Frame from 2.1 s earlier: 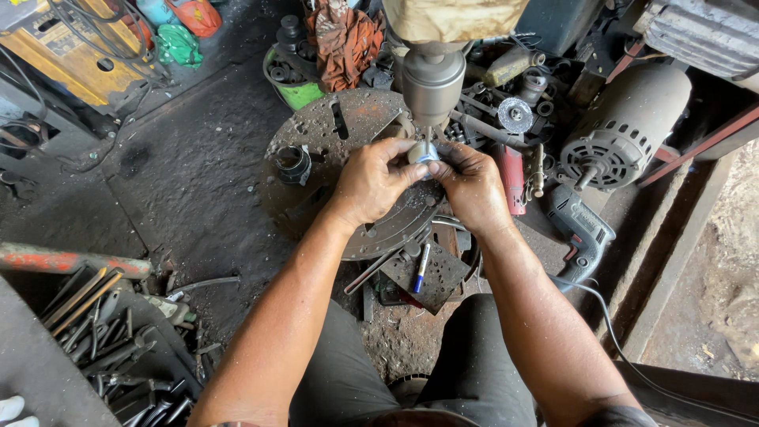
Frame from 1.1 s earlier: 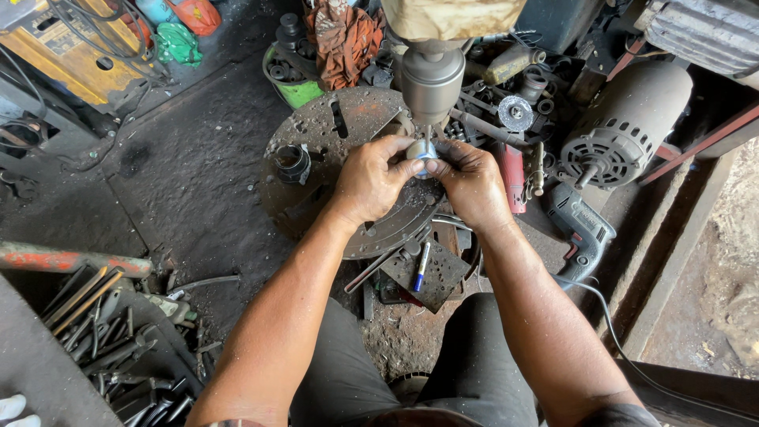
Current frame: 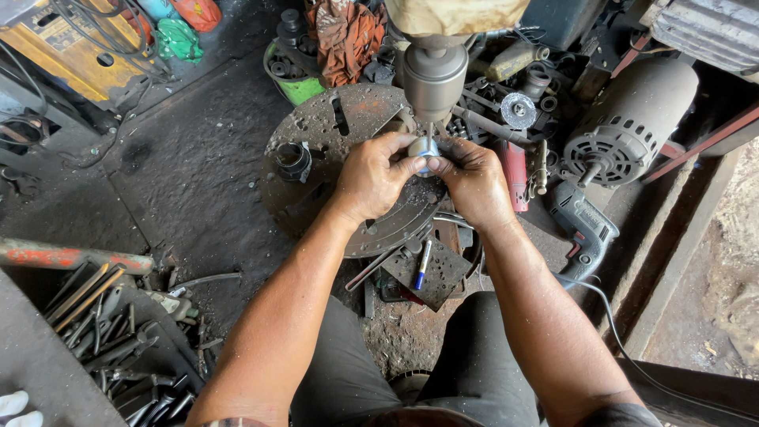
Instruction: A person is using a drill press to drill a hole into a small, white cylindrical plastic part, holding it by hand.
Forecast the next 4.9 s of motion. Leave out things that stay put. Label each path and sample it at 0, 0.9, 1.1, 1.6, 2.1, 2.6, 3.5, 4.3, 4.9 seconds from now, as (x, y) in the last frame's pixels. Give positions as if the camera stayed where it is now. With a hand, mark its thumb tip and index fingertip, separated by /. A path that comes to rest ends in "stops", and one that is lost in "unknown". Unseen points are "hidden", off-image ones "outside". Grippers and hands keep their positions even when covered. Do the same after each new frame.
left hand: (425, 156)/(422, 142) (429, 158)/(426, 141) (429, 160)/(425, 143) (437, 163)/(428, 157) (433, 157)/(424, 153) (432, 158)/(424, 152) (433, 156)/(424, 152) (432, 156)/(422, 155) (431, 157)/(420, 159)
right hand: (421, 157)/(424, 142) (420, 154)/(424, 148) (429, 155)/(433, 148) (438, 164)/(446, 156) (429, 160)/(433, 153) (431, 159)/(433, 154) stops

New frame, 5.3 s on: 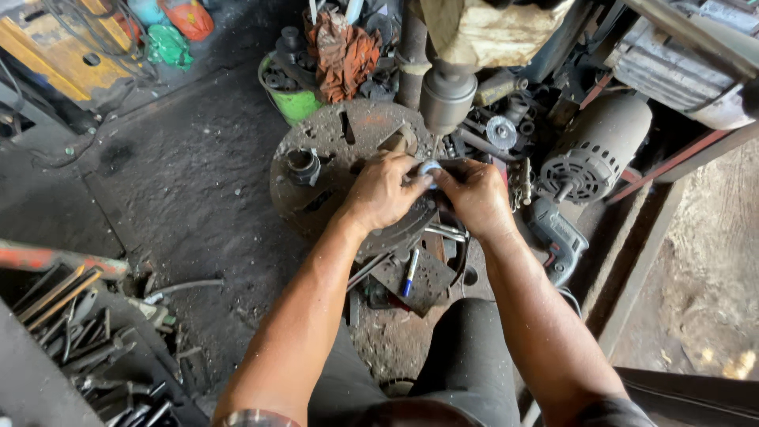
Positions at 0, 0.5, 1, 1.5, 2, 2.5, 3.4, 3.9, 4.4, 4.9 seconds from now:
small white plastic cylinder: (428, 171) (441, 204) (434, 186) (433, 178) (432, 171) stops
left hand: (436, 176)/(427, 169) (442, 229)/(432, 191) (435, 198)/(431, 173) (439, 186)/(433, 172) (434, 177)/(430, 166) stops
right hand: (432, 170)/(438, 173) (445, 217)/(453, 195) (432, 196)/(439, 181) (433, 185)/(436, 170) (432, 177)/(432, 166) stops

